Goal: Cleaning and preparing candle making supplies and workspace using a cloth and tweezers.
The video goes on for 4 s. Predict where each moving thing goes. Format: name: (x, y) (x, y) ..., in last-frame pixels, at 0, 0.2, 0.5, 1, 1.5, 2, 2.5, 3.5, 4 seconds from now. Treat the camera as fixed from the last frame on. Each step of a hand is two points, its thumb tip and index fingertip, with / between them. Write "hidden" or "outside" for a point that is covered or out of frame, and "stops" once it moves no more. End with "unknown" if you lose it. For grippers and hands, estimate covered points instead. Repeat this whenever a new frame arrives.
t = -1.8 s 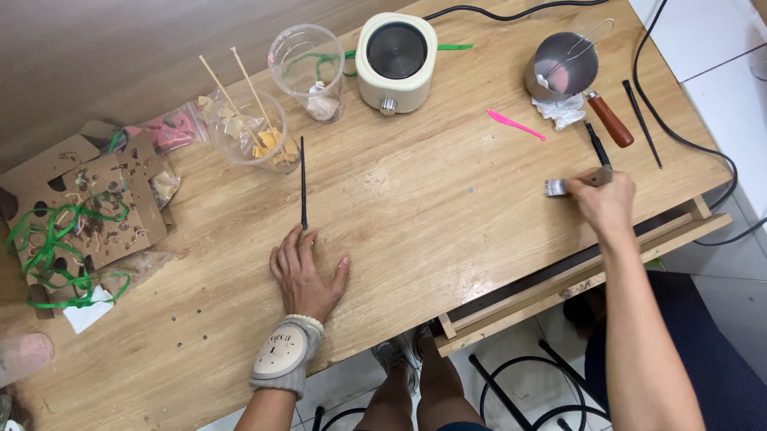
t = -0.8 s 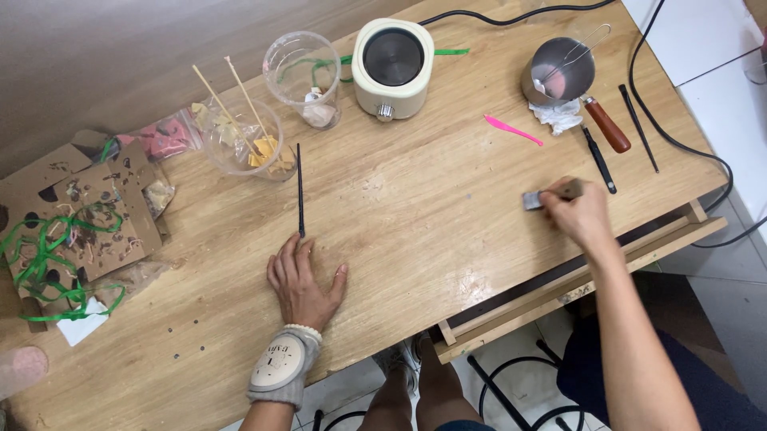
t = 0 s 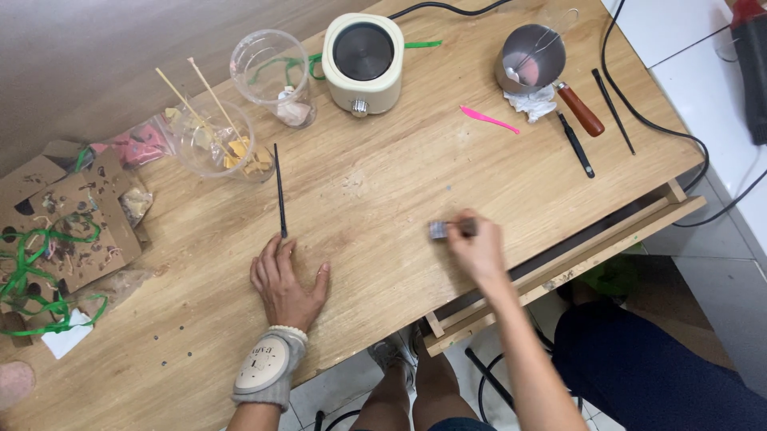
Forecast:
metal scraper with brown handle: (453, 229) (509, 232) (483, 196) (484, 159) (493, 163) (466, 179) (462, 183) (459, 137) (498, 97)
right hand: (454, 231)/(448, 232) (505, 229)/(505, 226) (481, 197)/(477, 194) (484, 161)/(479, 163) (492, 162)/(493, 160) (471, 182)/(466, 183) (463, 179)/(464, 177) (461, 139)/(458, 138) (500, 103)/(507, 103)

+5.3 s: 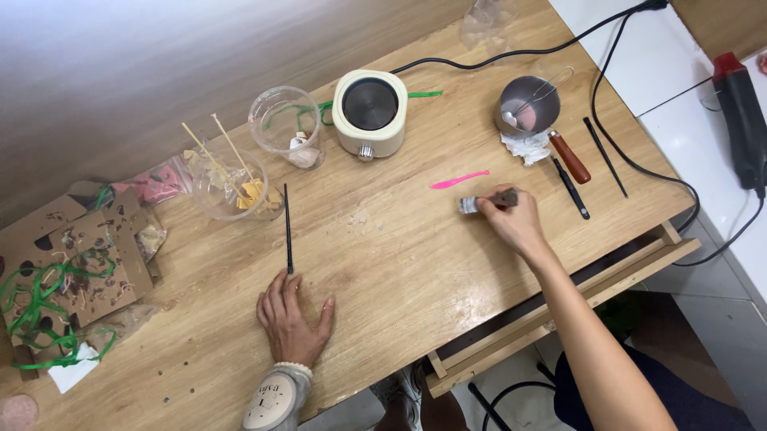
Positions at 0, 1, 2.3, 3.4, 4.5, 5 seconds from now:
metal scraper with brown handle: (488, 201) (411, 255) (525, 276) (486, 214) (372, 275) (446, 215)
thin black brush: (288, 227) (288, 227) (288, 227) (290, 232) (188, 315) (53, 291)
left hand: (331, 300)/(297, 275) (314, 295)/(295, 280) (476, 408)/(473, 371) (301, 276)/(286, 277) (194, 367)/(199, 374) (88, 346)/(57, 339)
right hand: (480, 204)/(483, 209) (417, 255)/(420, 252) (516, 273)/(514, 278) (483, 216)/(485, 215) (370, 273)/(371, 272) (446, 216)/(450, 217)

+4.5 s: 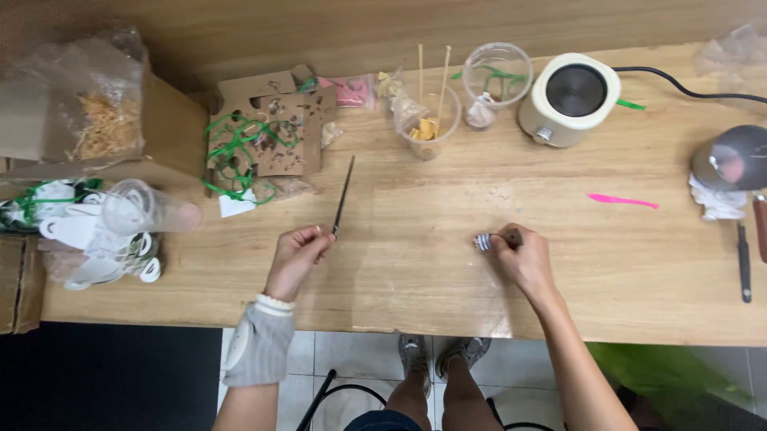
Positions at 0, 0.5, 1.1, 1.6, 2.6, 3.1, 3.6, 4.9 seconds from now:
metal scraper with brown handle: (496, 241) (596, 222) (545, 203) (506, 161) (572, 163) (579, 141) (645, 234) (426, 217)
thin black brush: (344, 195) (272, 133) stops
left hand: (329, 237)/(331, 244) (268, 184)/(254, 169) (348, 270)/(329, 243) (349, 268)/(329, 242) (350, 267)/(332, 242) (350, 265)/(331, 242) (352, 266)/(333, 242) (322, 242)/(337, 255)
right hand: (496, 238)/(496, 238) (597, 222)/(599, 225) (548, 200)/(549, 198) (507, 160)/(506, 154) (561, 163)/(561, 162) (580, 135)/(584, 135) (642, 235)/(643, 235) (425, 221)/(425, 216)

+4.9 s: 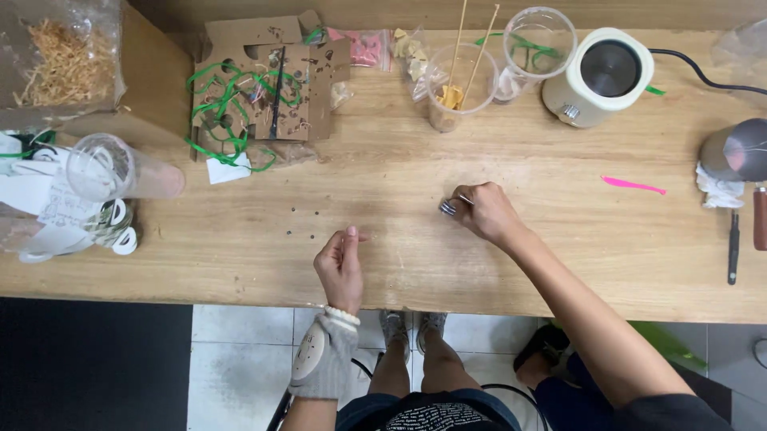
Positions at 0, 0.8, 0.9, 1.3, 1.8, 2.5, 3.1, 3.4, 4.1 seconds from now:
metal scraper with brown handle: (457, 204) (442, 208) (452, 197) (437, 203) (482, 240) (453, 141) (451, 141) (461, 133) (426, 150)
left hand: (351, 229)/(365, 243) (340, 252)/(312, 235) (341, 254)/(312, 236) (342, 256)/(315, 236) (341, 256)/(315, 235) (340, 257)/(312, 235) stops
right hand: (456, 207)/(455, 202) (442, 211)/(445, 212) (451, 199)/(453, 201) (438, 207)/(440, 213) (488, 239)/(487, 242) (457, 141)/(462, 148) (449, 147)/(451, 152) (458, 137)/(457, 142) (425, 152)/(430, 158)

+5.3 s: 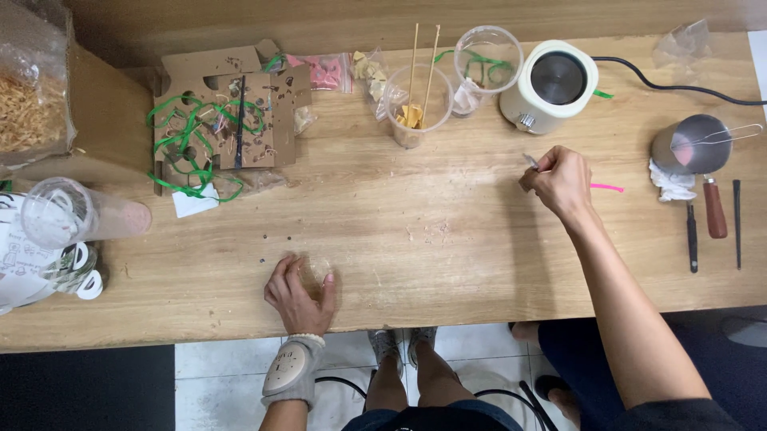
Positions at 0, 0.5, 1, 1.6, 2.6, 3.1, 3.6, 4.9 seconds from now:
metal scraper with brown handle: (533, 165) (512, 151) (520, 153) (479, 185) (455, 202) (454, 197) (459, 182) (381, 215)
left hand: (332, 274)/(301, 256) (332, 273)/(302, 255) (332, 273)/(302, 256) (328, 271)/(302, 253) (256, 289)/(233, 275) (260, 291)/(238, 277) (262, 293)/(241, 278) (186, 218)/(178, 219)
right hand: (524, 178)/(539, 177) (524, 157)/(522, 150) (535, 164)/(531, 158) (491, 196)/(483, 184) (470, 209)/(464, 199) (466, 213)/(457, 200) (479, 177)/(476, 175) (391, 226)/(392, 212)

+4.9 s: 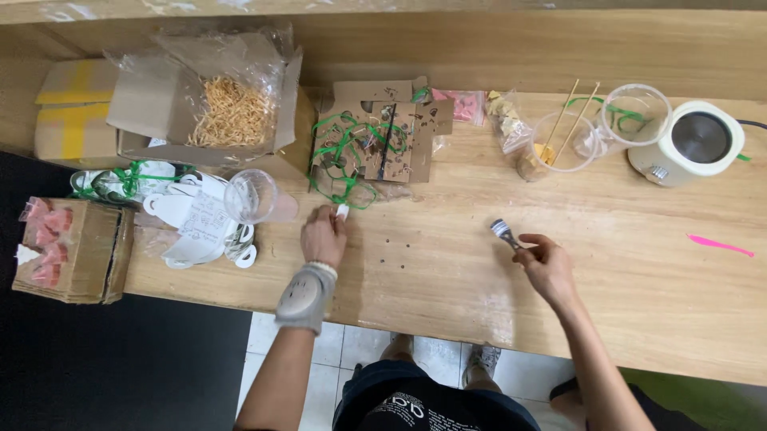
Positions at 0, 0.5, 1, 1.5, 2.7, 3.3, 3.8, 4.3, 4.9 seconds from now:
metal scraper with brown handle: (509, 238) (386, 237) (341, 231) stops
white paper sheet: (342, 212) (341, 255) (444, 267) outside (709, 300) outside (593, 229) (536, 217) (500, 260)
left hand: (340, 216)/(333, 217) (327, 246)/(326, 243) (416, 263)/(412, 254) (428, 292)/(426, 287) (493, 323)/(488, 319) (483, 318)/(479, 314) (476, 300)/(474, 304) (450, 302)/(452, 303) (523, 280)/(519, 244)
right hand: (522, 250)/(522, 237) (398, 250)/(393, 237) (452, 264)/(452, 259) outside (737, 324)/(742, 308) outside (635, 251)/(622, 231) (571, 229)/(557, 221) (535, 269)/(519, 264)

